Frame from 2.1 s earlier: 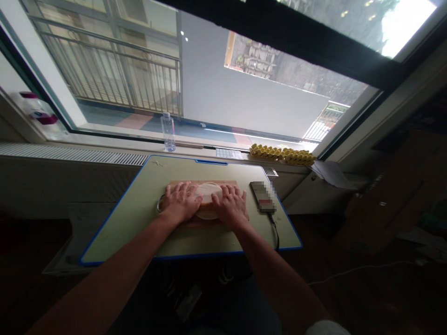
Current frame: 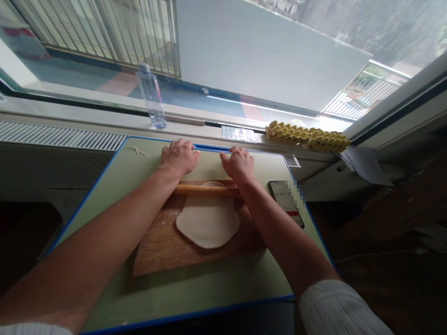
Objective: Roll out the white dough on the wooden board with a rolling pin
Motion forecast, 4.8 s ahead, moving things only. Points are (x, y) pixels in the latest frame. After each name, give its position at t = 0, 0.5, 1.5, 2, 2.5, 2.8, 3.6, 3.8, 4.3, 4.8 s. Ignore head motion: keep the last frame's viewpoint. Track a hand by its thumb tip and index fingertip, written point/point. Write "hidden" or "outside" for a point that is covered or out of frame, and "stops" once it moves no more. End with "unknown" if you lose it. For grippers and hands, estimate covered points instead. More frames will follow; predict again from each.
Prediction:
wooden rolling pin: (206, 191) (206, 193) (205, 223) (204, 226) (206, 210) (205, 201) (205, 193) (205, 191) (206, 186) (205, 186)
left hand: (198, 151)/(193, 150) (199, 154)/(194, 150) (196, 206)/(192, 187) (192, 227)/(192, 200) (195, 197)/(192, 180) (197, 184)/(193, 171) (195, 168)/(192, 164) (194, 164)/(191, 162) (192, 157)/(188, 157) (192, 155)/(188, 155)
right hand: (222, 152)/(229, 152) (222, 154)/(228, 153) (217, 204)/(230, 184) (219, 214)/(230, 196) (217, 192)/(227, 182) (216, 184)/(224, 175) (217, 166)/(226, 165) (219, 161)/(228, 161) (218, 154)/(227, 156) (219, 152)/(227, 154)

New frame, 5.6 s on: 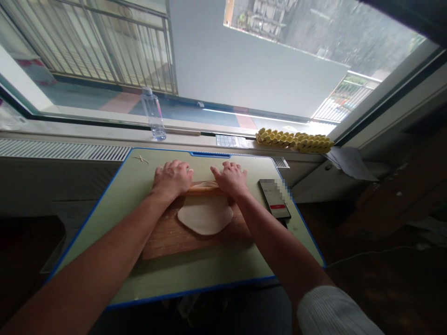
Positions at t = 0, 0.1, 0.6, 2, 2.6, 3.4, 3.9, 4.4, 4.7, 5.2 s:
wooden rolling pin: (203, 192) (203, 193) (203, 200) (198, 238) (201, 223) (200, 200) (201, 191) (200, 210) (200, 202) (200, 195)
white dough: (205, 210) (206, 211) (205, 209) (206, 210) (207, 204) (205, 205) (204, 204) (203, 226) stops
wooden cutting board: (198, 216) (198, 216) (198, 216) (198, 216) (198, 216) (198, 216) (198, 216) (197, 244) stops
left hand: (191, 170)/(188, 168) (192, 172)/(189, 169) (193, 185)/(190, 178) (186, 264)/(187, 233) (192, 236)/(188, 210) (193, 190)/(189, 178) (193, 180)/(187, 181) (192, 194)/(185, 194) (193, 180)/(186, 187) (193, 167)/(185, 174)
right hand: (213, 166)/(222, 167) (213, 168)/(222, 168) (214, 182)/(222, 175) (216, 255)/(232, 222) (210, 231)/(230, 202) (208, 190)/(223, 174) (205, 179)/(214, 173) (207, 194)/(218, 189) (209, 176)/(221, 179) (211, 161)/(221, 165)

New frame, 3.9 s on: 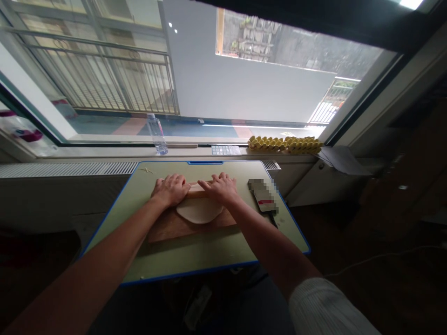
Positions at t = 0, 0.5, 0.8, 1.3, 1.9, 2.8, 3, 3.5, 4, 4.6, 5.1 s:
wooden rolling pin: (197, 194) (196, 209) (196, 203) (197, 197) (198, 206) (195, 240) (194, 237) (195, 221) (197, 207) (194, 201) (194, 201)
white dough: (200, 205) (199, 224) (200, 223) (201, 225) (200, 223) (199, 221) (198, 220) (199, 219) (198, 223) stops
wooden cutting board: (195, 209) (190, 232) stops
left hand: (189, 184)/(185, 186) (188, 195)/(183, 197) (189, 184)/(184, 191) (189, 174)/(183, 181) (188, 188)/(186, 184) (182, 253)/(183, 228) (182, 251)/(183, 226) (189, 224)/(184, 204) (191, 201)/(188, 188) (192, 188)/(189, 182) (192, 205)/(192, 199)
right hand: (199, 182)/(208, 178) (200, 194)/(212, 191) (202, 179)/(214, 183) (205, 167)/(214, 170) (207, 181)/(218, 179) (210, 246)/(222, 219) (209, 243)/(221, 218) (204, 216)/(217, 199) (201, 192)/(213, 183) (201, 179)/(211, 176) (205, 182)/(210, 177)

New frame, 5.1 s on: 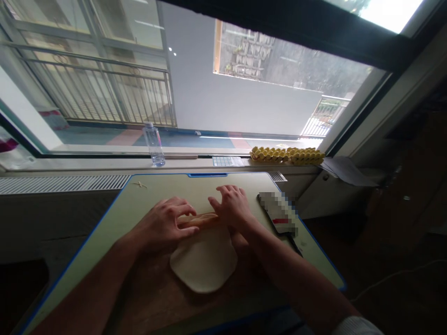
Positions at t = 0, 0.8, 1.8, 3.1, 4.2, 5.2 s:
wooden rolling pin: (198, 221) (193, 203) (176, 206) stops
white dough: (204, 255) (204, 252) (203, 251) (204, 247) stops
left hand: (197, 228)/(195, 219) (176, 210)/(177, 204) (190, 210)/(192, 206) (198, 223)/(198, 226) (196, 216)/(193, 220) (200, 222)/(197, 222)
right hand: (210, 197)/(215, 191) (216, 204)/(221, 208) (205, 218)/(206, 219) (212, 219)/(209, 218) (210, 212)/(211, 215) (212, 221)/(209, 220)

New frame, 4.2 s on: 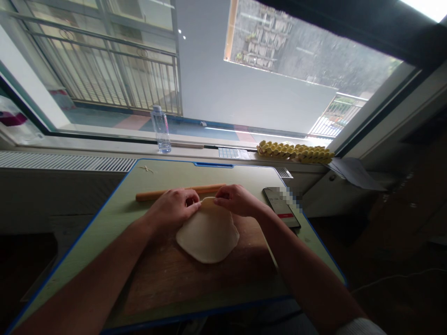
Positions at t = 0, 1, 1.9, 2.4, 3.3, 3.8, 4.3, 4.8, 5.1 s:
left hand: (202, 204)/(199, 208) (206, 210)/(202, 210) (200, 212)/(198, 211) (203, 209)/(203, 207) (193, 213)/(195, 212) (197, 220)/(196, 217) (189, 218)/(187, 218) (198, 219)/(196, 216) (196, 220)/(194, 215)
right hand: (215, 201)/(216, 204) (217, 210)/(215, 209) (221, 215)/(218, 209) (221, 210)/(217, 206) (211, 213)/(217, 210) (220, 217)/(220, 213) (226, 215)/(226, 211) (217, 217)/(218, 213) (217, 223)/(221, 212)

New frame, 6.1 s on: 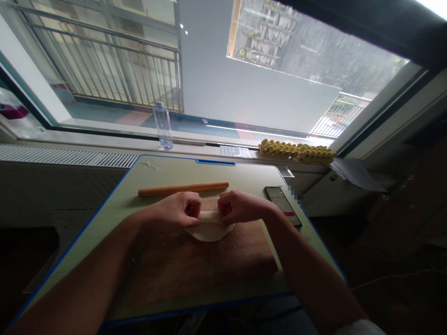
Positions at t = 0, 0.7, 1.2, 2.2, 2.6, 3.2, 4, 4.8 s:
white dough: (209, 223) (209, 224) (209, 224) (209, 231) (203, 232) (203, 231) (205, 243) (195, 224)
left hand: (201, 224)/(195, 220) (204, 220)/(199, 216) (200, 223)/(204, 216) (193, 255)/(204, 235) (191, 244)/(201, 232) (192, 240)/(194, 224) (192, 267)/(197, 257) (163, 192)/(162, 187)
right hand: (221, 225)/(224, 218) (216, 224)/(218, 215) (219, 223)/(213, 215) (210, 265)/(214, 231) (216, 241)/(206, 228) (223, 232)/(214, 217) (190, 217)/(195, 196) (163, 231)/(187, 202)

